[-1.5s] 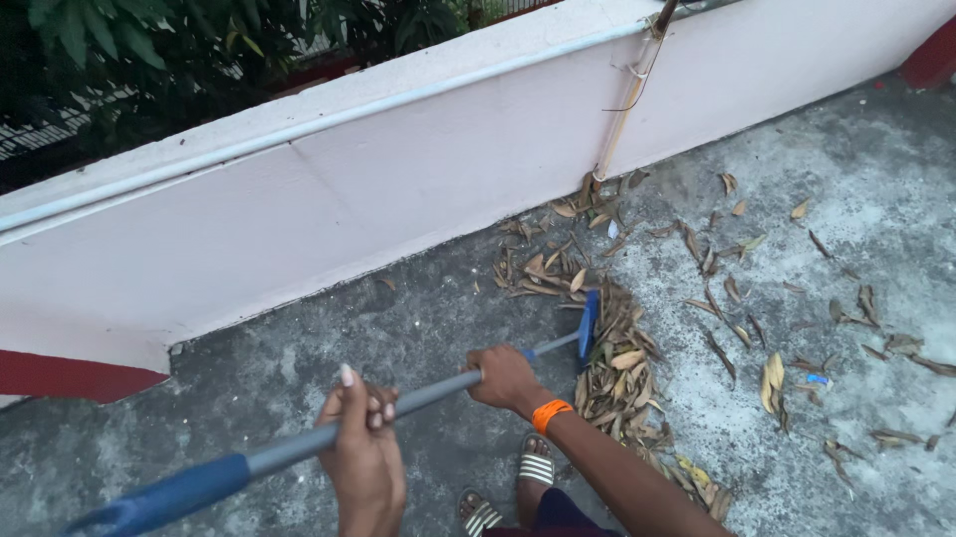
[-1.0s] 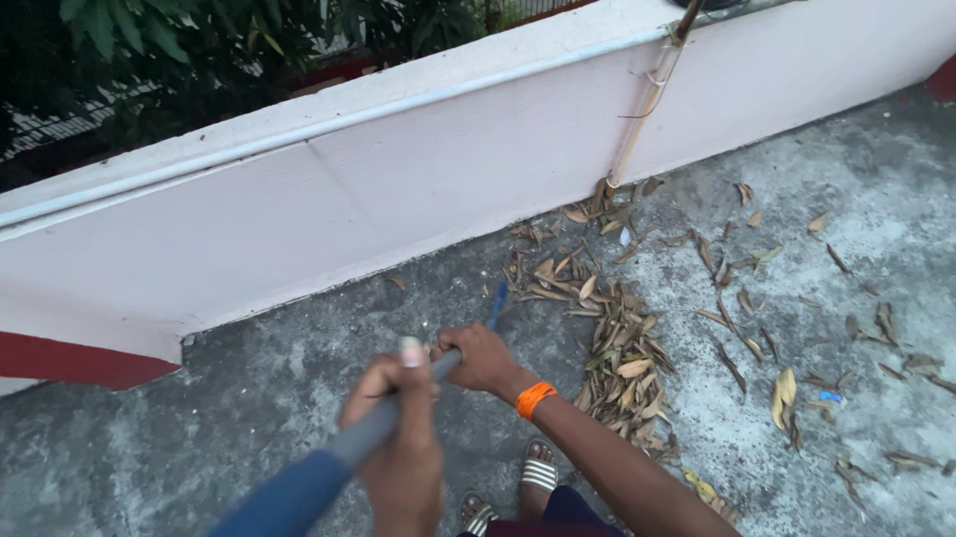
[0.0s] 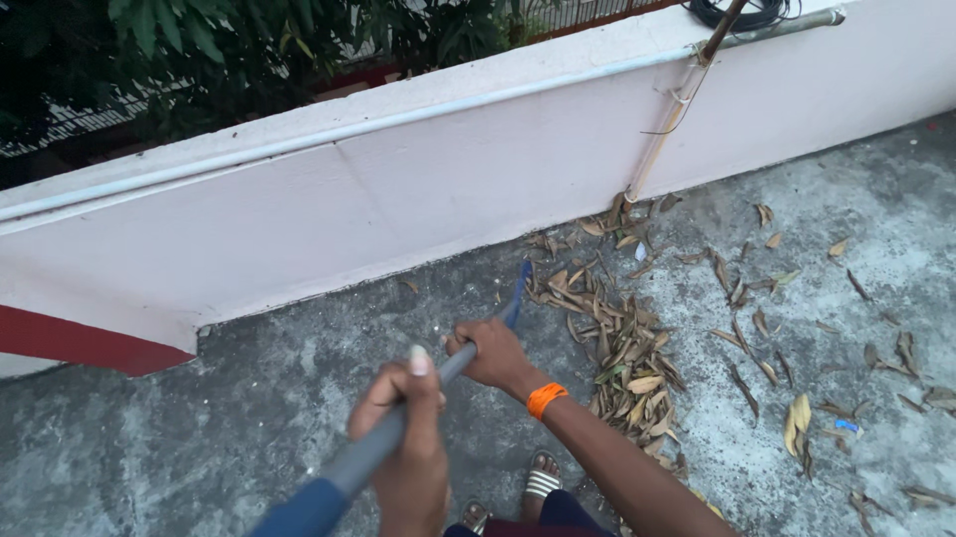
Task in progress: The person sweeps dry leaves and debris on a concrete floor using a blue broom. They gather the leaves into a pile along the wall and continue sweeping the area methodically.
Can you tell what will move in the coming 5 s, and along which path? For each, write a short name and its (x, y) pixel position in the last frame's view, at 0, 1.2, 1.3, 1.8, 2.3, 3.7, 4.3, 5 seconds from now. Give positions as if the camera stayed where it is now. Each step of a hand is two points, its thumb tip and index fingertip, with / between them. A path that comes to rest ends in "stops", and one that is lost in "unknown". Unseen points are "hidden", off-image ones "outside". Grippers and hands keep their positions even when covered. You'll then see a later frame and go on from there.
blue broom with grey handle: (456, 362) (409, 336) (409, 341) (339, 318) (351, 319) (490, 242) (525, 232) (544, 226)
pile of dry leaves: (633, 373) (564, 311) (562, 311) (628, 365) (628, 365) (628, 365) (671, 231) (701, 233)
left hand: (419, 366)/(436, 407) (369, 326)/(382, 356) (350, 325)/(367, 348) (279, 311)/(297, 333) (312, 321)/(326, 338) (461, 229)/(468, 239) (498, 206)/(507, 231) (517, 189)/(524, 219)
right hand: (447, 343)/(471, 352) (421, 338)/(422, 331) (429, 344)/(433, 336) (344, 312)/(365, 319) (354, 315)/(368, 309) (489, 232)/(500, 244) (526, 224)/(533, 238) (541, 222)/(548, 236)

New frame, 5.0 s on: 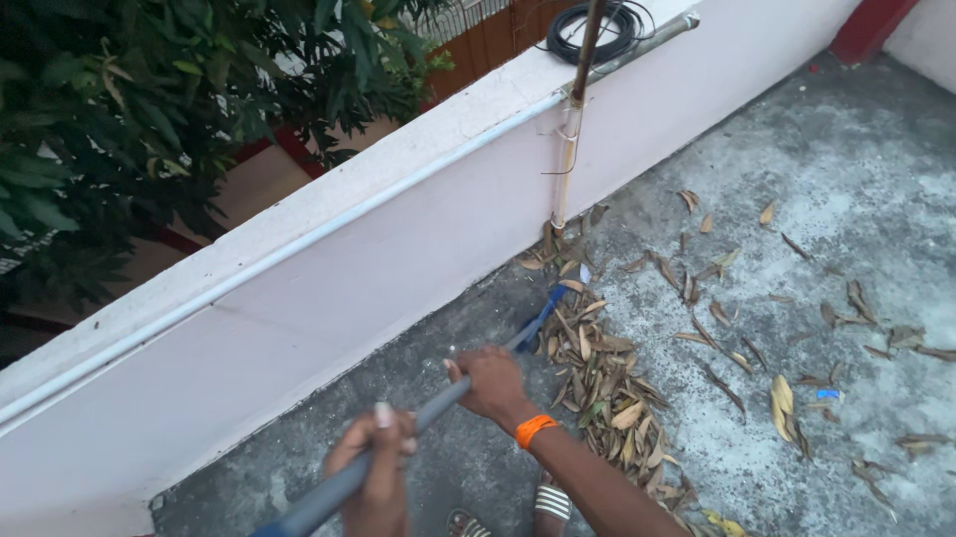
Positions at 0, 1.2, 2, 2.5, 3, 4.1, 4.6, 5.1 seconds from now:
blue broom with grey handle: (444, 400) (456, 386) (491, 354) (499, 354) (507, 335) (541, 369) (575, 316) (628, 310)
pile of dry leaves: (609, 397) (619, 395) (632, 369) (635, 361) (647, 349) (683, 394) (683, 389) (712, 450)
left hand: (383, 416)/(403, 445) (443, 435)/(444, 440) (494, 401)/(493, 409) (451, 355)/(465, 382) (535, 363)/(519, 391) (503, 350)/(511, 381) (569, 317)/(557, 348) (642, 329)/(611, 330)
right hand: (448, 366)/(463, 374) (447, 356)/(463, 359) (481, 316)/(496, 329) (513, 324)/(527, 340) (487, 319)/(501, 320) (542, 346)/(555, 364) (564, 296)/(578, 318) (627, 292)/(627, 311)

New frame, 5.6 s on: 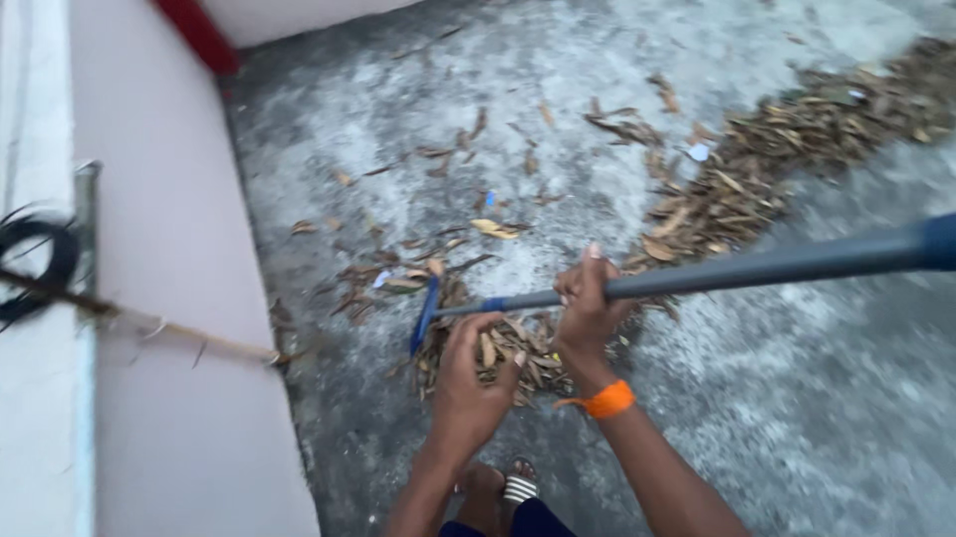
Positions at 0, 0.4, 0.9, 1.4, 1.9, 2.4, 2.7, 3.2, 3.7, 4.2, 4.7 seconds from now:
blue broom with grey handle: (538, 300) (690, 408) (721, 506) outside outside outside outside (523, 494) outside outside outside
pile of dry leaves: (657, 254) (657, 254) (657, 254) (664, 324) (686, 377) (647, 341) (630, 300) (600, 276) (582, 298) stops
left hand: (518, 357)/(495, 317) (700, 422)/(691, 403) (727, 531)/(705, 514) outside outside outside outside (522, 504)/(522, 494) outside outside outside
right hand: (597, 250)/(586, 289) (775, 384)/(749, 431) (803, 524)/outside outside outside outside outside outside outside outside outside

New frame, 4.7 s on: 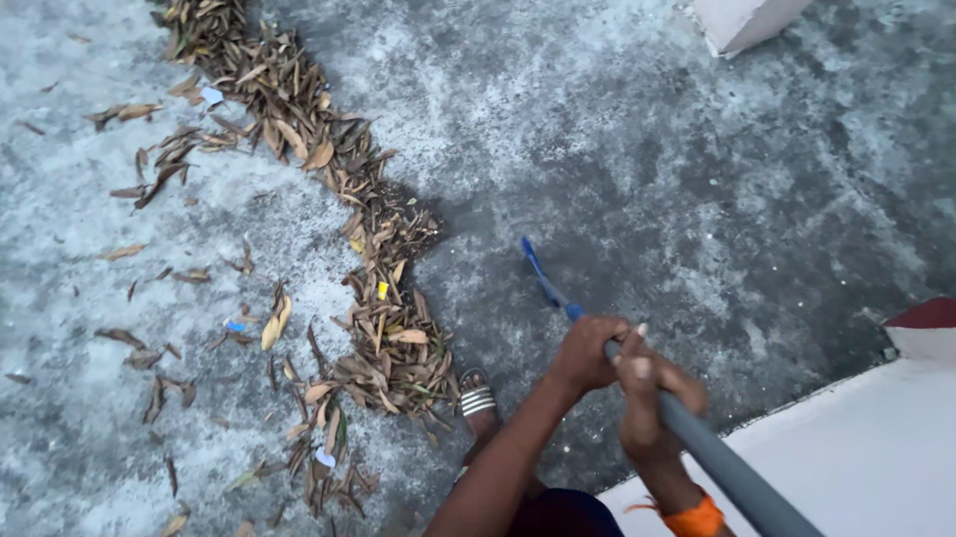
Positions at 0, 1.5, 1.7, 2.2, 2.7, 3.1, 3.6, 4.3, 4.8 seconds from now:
blue broom with grey handle: (614, 352) (388, 448) (385, 485) (362, 492) (370, 528) outside (374, 505) (331, 451) (379, 392)
pile of dry leaves: (381, 224) (277, 249) (242, 260) (194, 286) (162, 303) (176, 301) (197, 297) (136, 299) (211, 246)
left hand: (640, 342)/(618, 346) (415, 434)/(413, 431) (421, 460)/(410, 461) (405, 487)/(396, 479) (406, 486)/(396, 491) (400, 514)/(396, 501) (393, 488)/(395, 477) (390, 439)/(380, 436) (403, 387)/(398, 383)
right hand: (642, 362)/(627, 377) (422, 461)/(386, 494) (429, 529)/outside (362, 526)/outside outside outside (414, 513)/outside (254, 510)/(283, 513) (399, 392)/(380, 428)

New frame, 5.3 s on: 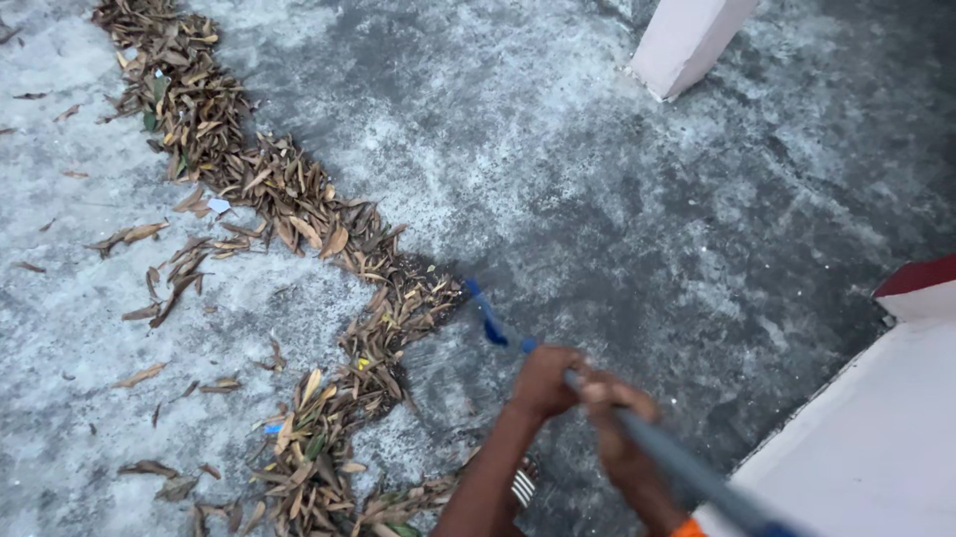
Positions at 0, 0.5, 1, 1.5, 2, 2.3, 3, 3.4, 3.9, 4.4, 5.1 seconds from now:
blue broom with grey handle: (575, 382) (541, 374) (562, 314) (511, 299) (518, 261) (494, 274) (488, 259) (493, 280) (521, 257) (512, 273) (517, 234)
pile of dry leaves: (396, 283) (399, 268) (362, 210) (324, 176) (305, 159) (305, 159) (305, 159) (305, 159) (305, 159) (323, 160) (344, 141)
left hand: (589, 382)/(582, 376) (535, 378)/(531, 376) (579, 317)/(567, 319) (513, 306)/(509, 308) (537, 266)/(525, 273) (515, 281)/(504, 283) (515, 267)/(501, 268) (507, 289)/(498, 291) (540, 271)/(530, 272) (514, 289)/(509, 289) (536, 244)/(526, 245)
right hand: (592, 385)/(590, 400) (579, 350)/(577, 383) (580, 308)/(588, 340) (543, 259)/(538, 294) (543, 232)/(537, 267) (506, 256)/(506, 286) (489, 243)/(494, 271) (507, 245)/(502, 274) (531, 232)/(524, 253) (542, 225)/(539, 261) (516, 217)/(527, 243)

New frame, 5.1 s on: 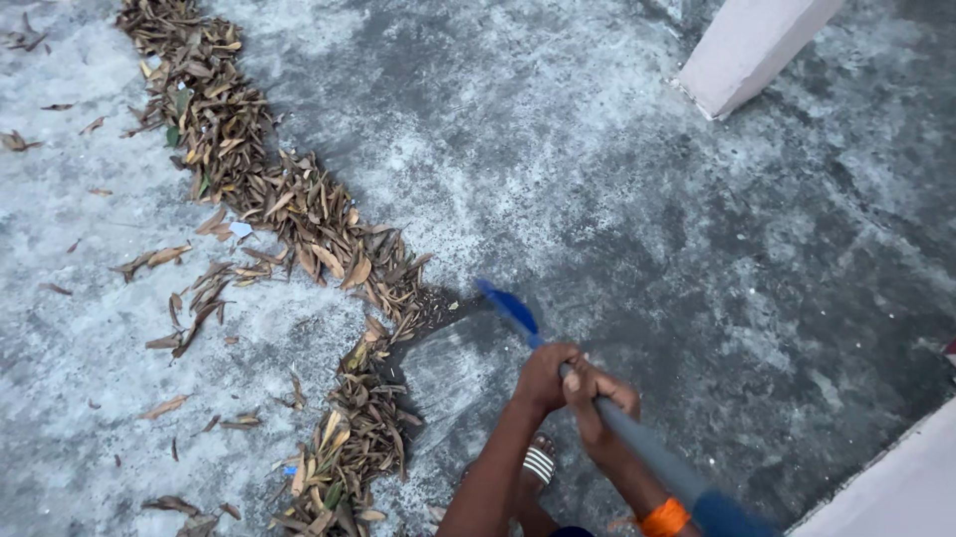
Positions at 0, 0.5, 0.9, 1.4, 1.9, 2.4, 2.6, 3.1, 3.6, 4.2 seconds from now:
blue broom with grey handle: (568, 373) (584, 366) (600, 356) (539, 314) (536, 299) (506, 283) (499, 297) (508, 275) (505, 298) (487, 286)
pile of dry leaves: (373, 276) (392, 267) (394, 253) (358, 233) (327, 216) (316, 219) stops
left hand: (586, 370)/(574, 369) (578, 369)/(572, 369) (589, 355)/(581, 359) (559, 314)/(546, 316) (534, 306)/(530, 307) (531, 288)/(522, 290) (512, 305)/(508, 307) (536, 279)/(519, 283) (511, 301)/(505, 308) (513, 284)/(503, 286)
right hand: (572, 379)/(584, 409) (629, 333)/(625, 371) (657, 319)/(657, 359) (548, 307)/(565, 339) (577, 251)/(577, 289) (507, 258)/(520, 288) (514, 259)/(524, 291) (515, 260)/(514, 284) (527, 261)/(535, 296) (484, 280)/(504, 305)

